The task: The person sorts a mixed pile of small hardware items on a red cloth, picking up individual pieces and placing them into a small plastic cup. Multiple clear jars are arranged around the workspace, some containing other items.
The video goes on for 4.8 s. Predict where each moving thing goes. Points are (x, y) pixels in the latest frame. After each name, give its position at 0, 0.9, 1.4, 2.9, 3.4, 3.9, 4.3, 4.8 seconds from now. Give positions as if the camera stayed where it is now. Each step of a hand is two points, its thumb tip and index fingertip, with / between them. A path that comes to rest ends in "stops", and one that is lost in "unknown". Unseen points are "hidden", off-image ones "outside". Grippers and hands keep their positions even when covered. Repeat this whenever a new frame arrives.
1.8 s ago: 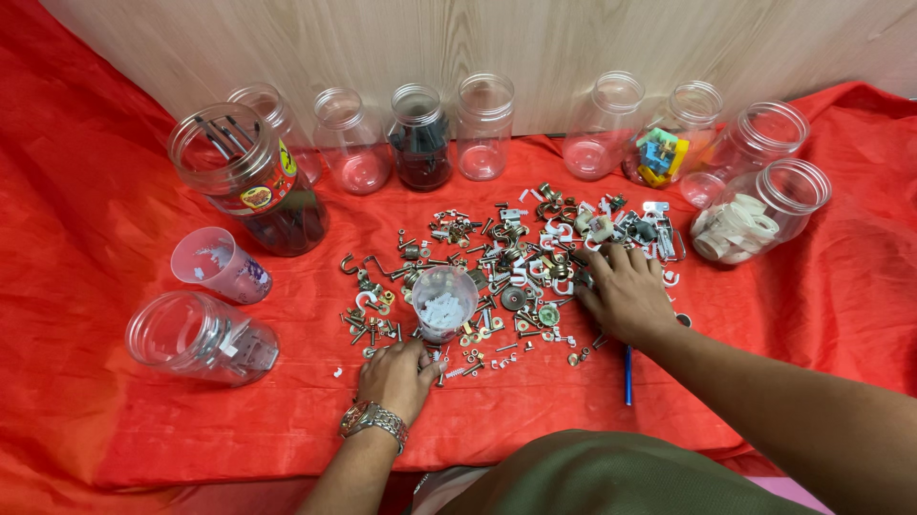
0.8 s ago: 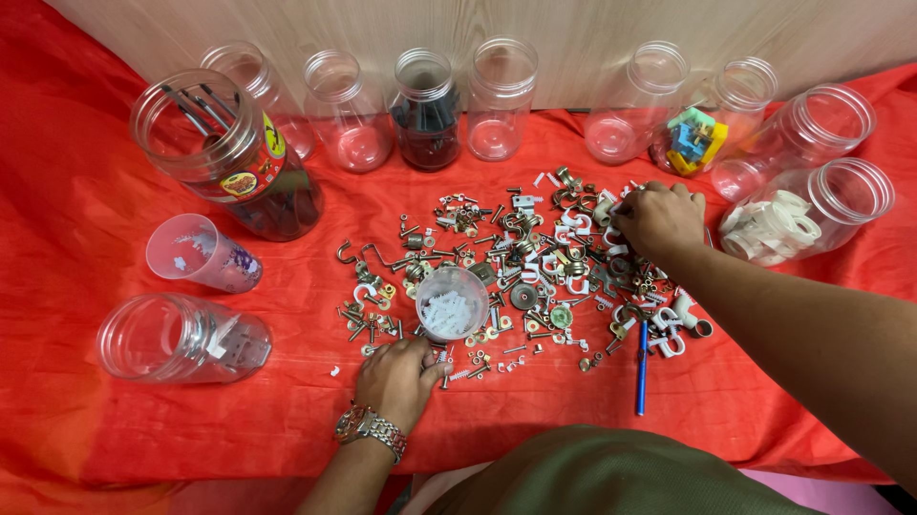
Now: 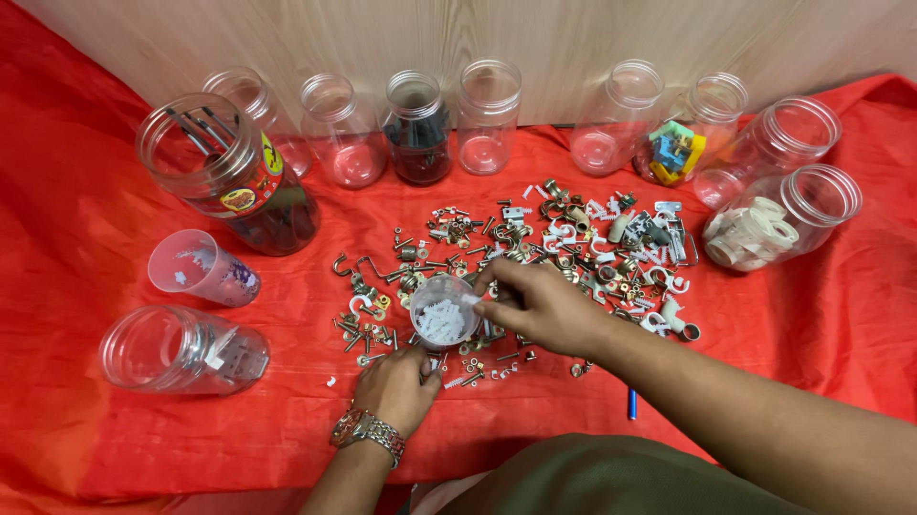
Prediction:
left hand: (435, 374)/(421, 373) (409, 353)/(405, 349) (404, 254)/(399, 245) (506, 191)/(516, 190) (510, 202)/(512, 198) (516, 202)/(516, 204) (508, 211)/(510, 206) (524, 209)/(527, 209)
right hand: (484, 312)/(485, 298) (614, 229)/(612, 197) (546, 285)/(531, 251) (605, 208)/(615, 207) (609, 237)/(613, 232) (619, 316)/(625, 306) (628, 344)/(628, 330) (623, 351)/(621, 340)

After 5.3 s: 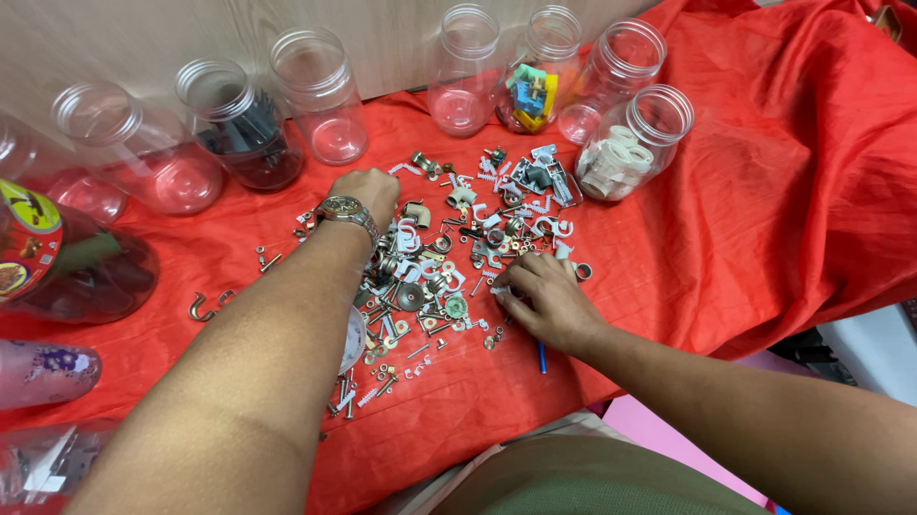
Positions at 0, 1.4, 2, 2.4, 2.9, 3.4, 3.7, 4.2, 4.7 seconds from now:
white plastic wall plug: hidden hidden hidden (472, 268) (457, 297) (303, 340) hidden hidden hidden
left hand: (377, 203)/(380, 199) (307, 389)/(281, 338) (339, 395)/(319, 372) (428, 431)/(413, 409) (388, 405)/(382, 397) (279, 417)/(279, 416) (392, 423)/(389, 421) (416, 370)/(396, 328) (398, 376)/(400, 342)
right hand: (502, 299)/(506, 289) (346, 343)/(334, 317) (499, 289)/(506, 274) (489, 291)/(493, 270) (452, 308)/(460, 296) (319, 345)/(326, 327) (338, 332)/(337, 321) (456, 298)/(463, 301) (468, 292)/(465, 288)

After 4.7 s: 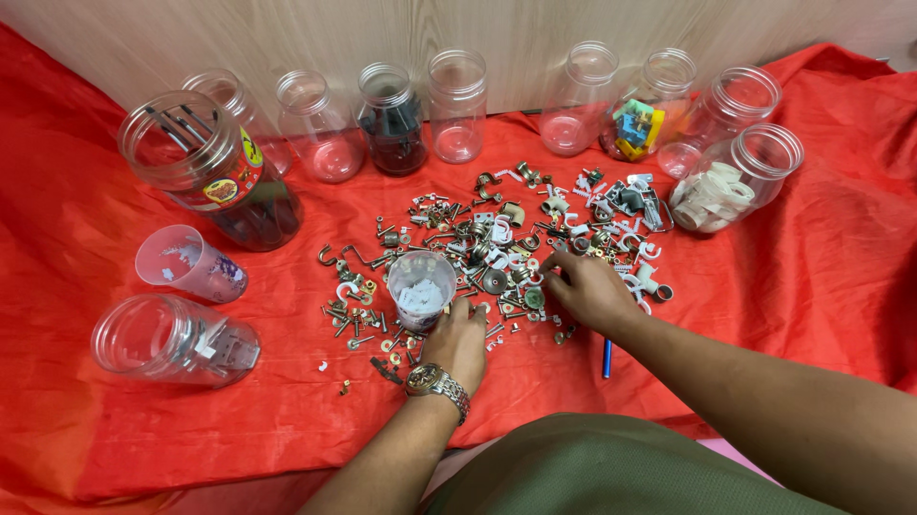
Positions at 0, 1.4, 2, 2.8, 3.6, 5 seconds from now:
left hand: (473, 334)/(480, 307) (481, 323)/(501, 287) (483, 313)/(483, 266) (501, 279)/(496, 271) (502, 291)/(499, 282) (418, 311)/(370, 262)
right hand: (550, 276)/(547, 274) (529, 272)/(534, 267) (532, 309)/(533, 299) (547, 300)/(546, 289) (541, 284)/(543, 275) (427, 267)/(439, 259)

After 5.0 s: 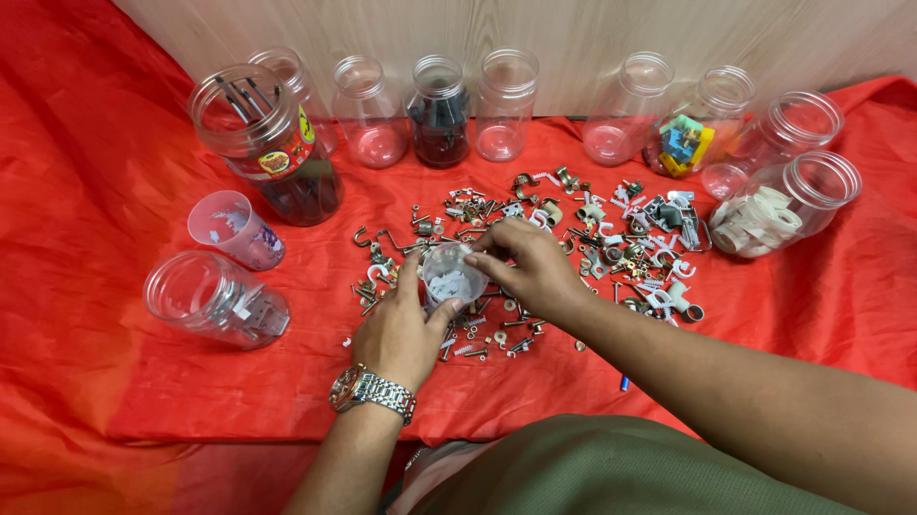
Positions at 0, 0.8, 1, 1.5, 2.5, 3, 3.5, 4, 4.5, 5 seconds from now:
small clear plastic cup with white wall plugs: (451, 278) (451, 278) (451, 278) (451, 278) (451, 278) (451, 278) (451, 278) (451, 278) (455, 285) (475, 272)
white plastic wall plug: hidden hidden hidden hidden (483, 241) (455, 218) (441, 261) hidden hidden hidden
left hand: (457, 304)/(414, 251) (436, 279)/(424, 263) (431, 249)/(427, 239) (464, 244)/(467, 235) (477, 241)/(472, 237) (451, 225)/(450, 222) (441, 270)/(426, 256) (432, 275)/(431, 259) (440, 289)/(440, 265) (440, 237)/(438, 228)
right hand: (471, 262)/(482, 256) (606, 265)/(608, 263) (636, 281)/(644, 279) (654, 295)/(659, 293) (649, 280)/(668, 272) (650, 278)/(666, 276) (542, 243)/(549, 243) (470, 268)/(475, 261) (474, 276)/(464, 269) (524, 251)/(511, 242)

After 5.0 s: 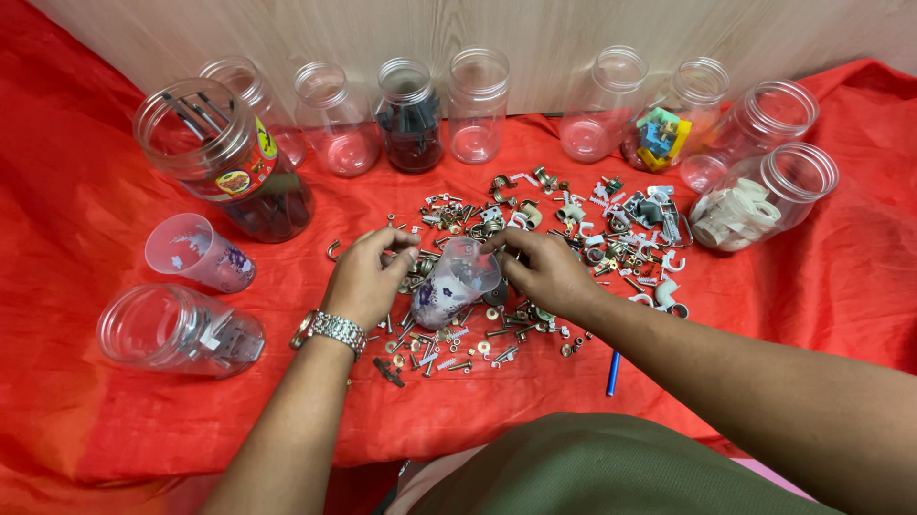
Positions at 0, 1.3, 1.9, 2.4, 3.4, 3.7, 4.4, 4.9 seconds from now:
small clear plastic cup with white wall plugs: (456, 282) (431, 292) stops
white plastic wall plug: hidden hidden (594, 206) (533, 249) hidden hidden hidden hidden
white plastic wall plug: hidden hidden hidden hidden (408, 234) (416, 279) hidden hidden
left hand: (415, 250)/(414, 240) (411, 240)/(417, 230) (404, 237)/(403, 229) (432, 227)/(429, 224) (409, 238)/(406, 233) (414, 285)/(415, 272) (411, 278)/(403, 254) (408, 288)/(402, 271)
right hand: (504, 259)/(489, 250) (600, 214)/(604, 204) (597, 211)/(607, 210) (539, 256)/(548, 251) (452, 281)/(441, 267) (474, 274)/(462, 264) (643, 247)/(639, 236) (635, 239)/(649, 233)

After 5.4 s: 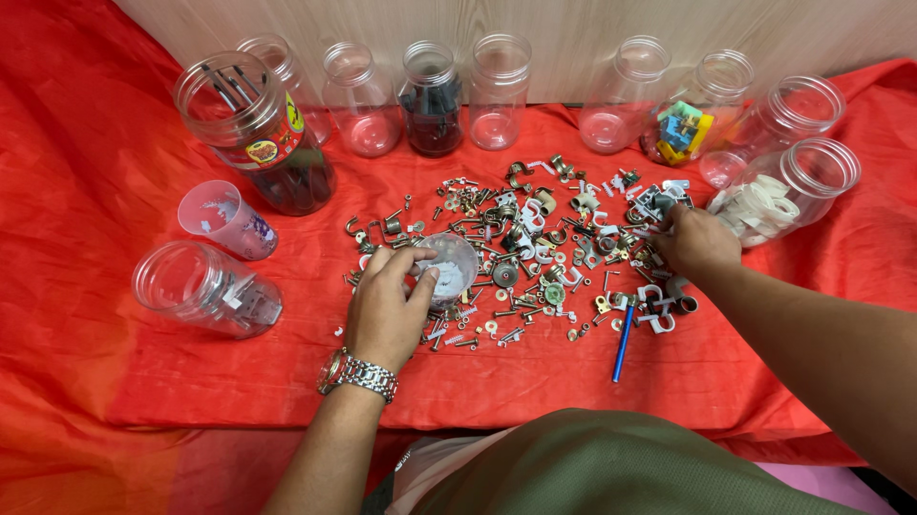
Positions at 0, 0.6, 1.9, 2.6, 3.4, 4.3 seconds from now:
small clear plastic cup with white wall plugs: (447, 269) (447, 269) (452, 272) (471, 278) (471, 281) (466, 286)
white plastic wall plug: hidden hidden hidden hidden (637, 266) (525, 268)
left hand: (434, 273)/(432, 253) (425, 268)/(414, 253) (475, 302)/(431, 254) (492, 312)/(449, 259) (489, 314)/(452, 258) (483, 321)/(447, 264)
right hand: (653, 239)/(668, 229) (668, 235)/(675, 218) (503, 245)/(487, 229) (676, 317)/(681, 302) (644, 268)/(647, 275) (534, 268)/(531, 260)

